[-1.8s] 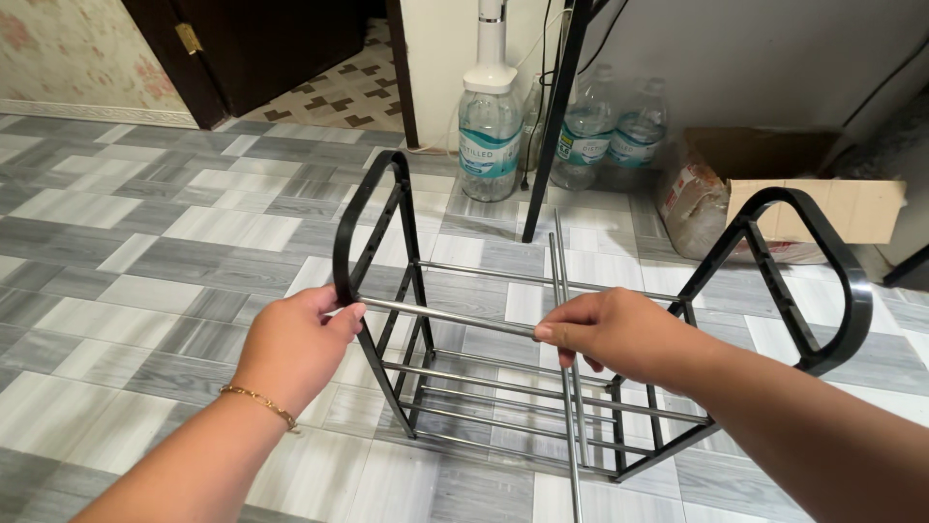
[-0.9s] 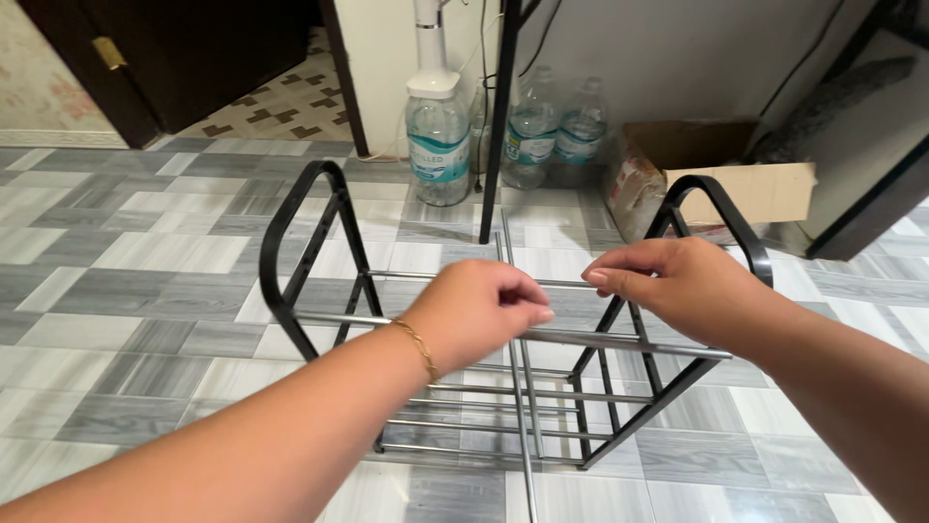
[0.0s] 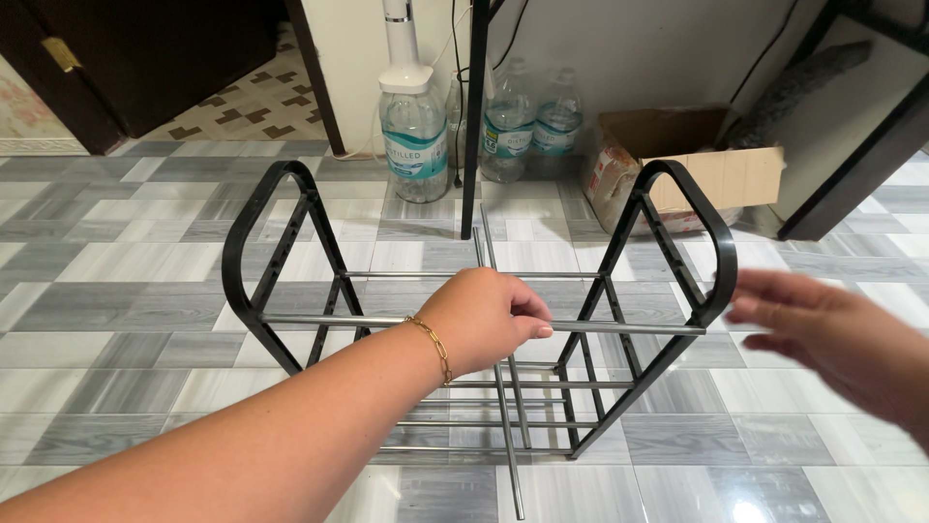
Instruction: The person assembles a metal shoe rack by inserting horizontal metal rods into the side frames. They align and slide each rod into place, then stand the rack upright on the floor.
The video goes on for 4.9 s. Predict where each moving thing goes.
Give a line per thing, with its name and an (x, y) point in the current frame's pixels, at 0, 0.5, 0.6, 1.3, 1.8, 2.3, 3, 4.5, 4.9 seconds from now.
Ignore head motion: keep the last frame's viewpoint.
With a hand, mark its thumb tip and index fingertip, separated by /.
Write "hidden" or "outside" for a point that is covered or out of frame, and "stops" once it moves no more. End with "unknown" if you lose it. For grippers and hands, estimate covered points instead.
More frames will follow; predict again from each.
black-framed metal shoe rack: (467, 381) (466, 380) (466, 380) (463, 380) (465, 380) (468, 380) (471, 386) (471, 348) (471, 348)
left hand: (546, 333)/(543, 327) (543, 332)/(542, 328) (541, 333)/(540, 328) (537, 330)/(533, 326) (538, 330)/(536, 324) (543, 330)/(532, 331) (548, 330)/(534, 338) (491, 301)/(481, 281) (463, 395)/(445, 403)
right hand: (741, 304)/(720, 290) (702, 331)/(683, 309) (703, 334)/(684, 309) (706, 333)/(684, 318) (708, 332)/(687, 325) (720, 333)/(701, 327) (707, 337)/(721, 364) (733, 375)/(715, 377) (691, 393)/(692, 408)

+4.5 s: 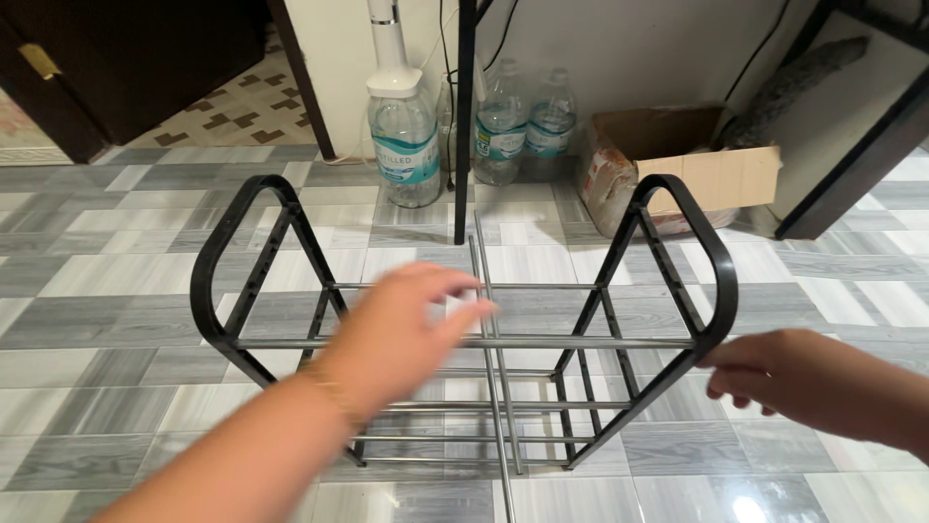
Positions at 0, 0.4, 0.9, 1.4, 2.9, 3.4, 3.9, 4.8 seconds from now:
silver metal rod: (491, 375) (491, 375) (492, 377) (497, 374) (486, 292) (472, 238) (442, 228) (456, 230)
left hand: (483, 313)/(473, 292) (457, 409)/(439, 416) (510, 458)/(499, 457) (514, 451)/(509, 442) (555, 420)/(540, 429) (490, 233)/(486, 253) (454, 225)/(462, 232) (496, 241)/(500, 248)
right hand: (730, 381)/(713, 383) (688, 399)/(689, 414) (680, 451)/(675, 463) (624, 428)/(623, 453) (539, 364)/(530, 348) (555, 341)/(540, 325) (592, 396)/(609, 371) (424, 193)/(407, 172)

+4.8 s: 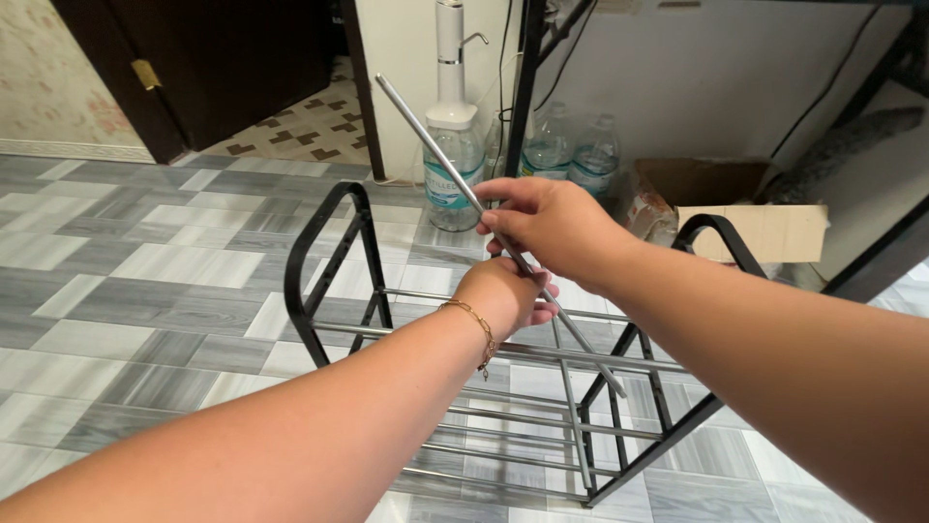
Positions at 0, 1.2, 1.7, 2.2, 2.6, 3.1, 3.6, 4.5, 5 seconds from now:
silver metal rod: (515, 257) (534, 260) (531, 263) (528, 269) (528, 266) (529, 265) (541, 254) (557, 285) (552, 297)
left hand: (546, 272)/(549, 279) (295, 195)/(302, 208) (294, 216)/(302, 223) (322, 218)/(331, 238) (333, 232)/(340, 239) (331, 236)/(337, 239) stops
right hand: (491, 220)/(476, 200) (478, 257)/(461, 242) (473, 250)/(458, 234) (483, 263)/(462, 250) (481, 259)/(460, 248) (484, 261)/(463, 246) (490, 246)/(471, 236) (501, 277)/(473, 257) (503, 297)/(470, 275)

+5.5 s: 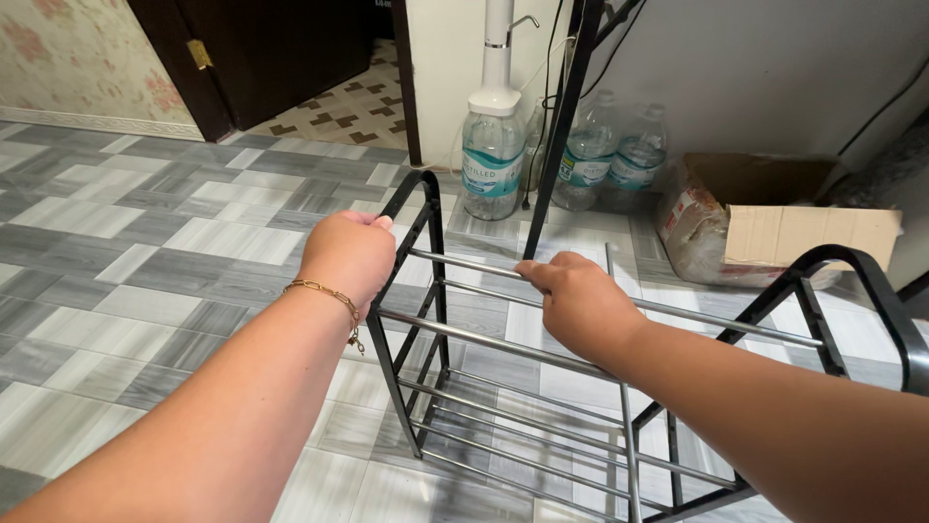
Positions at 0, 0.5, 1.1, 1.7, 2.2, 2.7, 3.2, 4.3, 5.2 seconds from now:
left hand: (384, 222)/(384, 229) (386, 225)/(386, 229) (391, 224)/(389, 224) (388, 228)/(391, 230) (392, 230)/(394, 233) (371, 220)/(378, 235) (399, 231)/(395, 247) (412, 249)/(401, 260) (369, 225)/(383, 265)
right hand: (551, 292)/(516, 268) (549, 293)/(513, 269) (551, 291)/(514, 270) (549, 292)/(517, 270) (551, 293)/(517, 271) (568, 260)/(555, 240) (918, 215)/(908, 227) (793, 303)/(801, 319) (835, 305)/(794, 333)

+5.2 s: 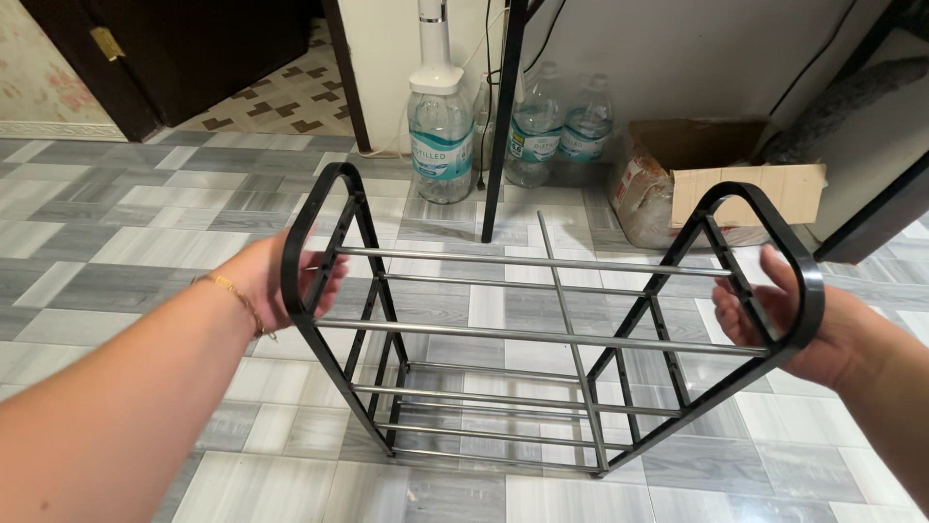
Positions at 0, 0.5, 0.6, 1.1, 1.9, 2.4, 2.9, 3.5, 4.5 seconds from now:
silver metal rod: (570, 334) (570, 334) (570, 334) (578, 332) (574, 182) (532, 181) (489, 194) (512, 200) (513, 202)
left hand: (311, 221)/(330, 261) (315, 346)/(328, 348) (313, 340)/(324, 342) (432, 403)/(433, 409) (578, 192)/(571, 216) (537, 182)/(537, 191) (492, 188)/(503, 201) (510, 199)/(515, 201) (515, 201)/(525, 203)
right hand: (766, 261)/(732, 291) (666, 457)/(658, 476) (632, 443)/(624, 468) (602, 393)/(587, 405) (605, 322)/(590, 311) (601, 329)/(589, 326) (697, 399)/(700, 434) (805, 268)/(784, 290) (727, 205)/(717, 212)

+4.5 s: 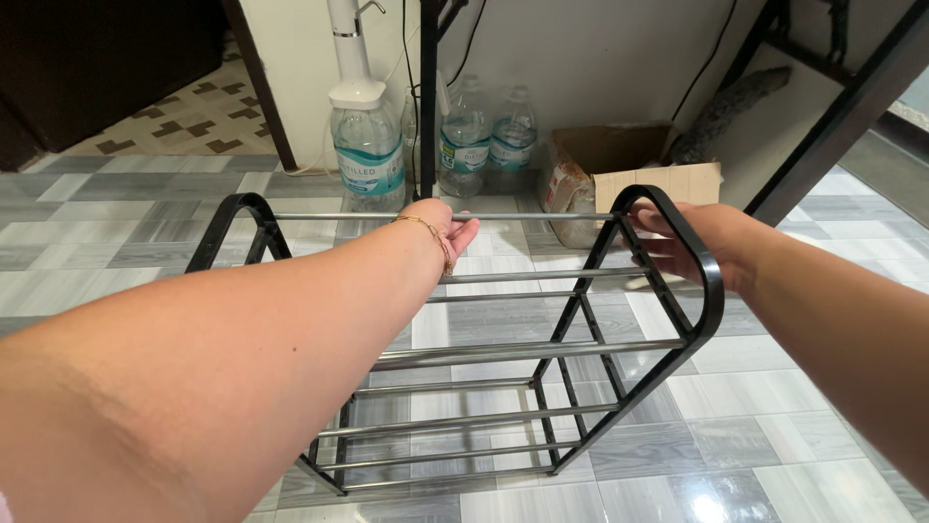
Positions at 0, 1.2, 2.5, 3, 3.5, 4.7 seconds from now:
left hand: (446, 214)/(456, 215) (450, 217)/(458, 224) (412, 173)/(405, 191) (243, 213)/(252, 203) (294, 229)/(283, 229) (288, 230)/(288, 224)
right hand: (638, 209)/(631, 215) (632, 245)/(622, 222) (659, 201)/(651, 214) (499, 193)/(498, 180) (416, 237)/(410, 218) (446, 224)/(416, 223)

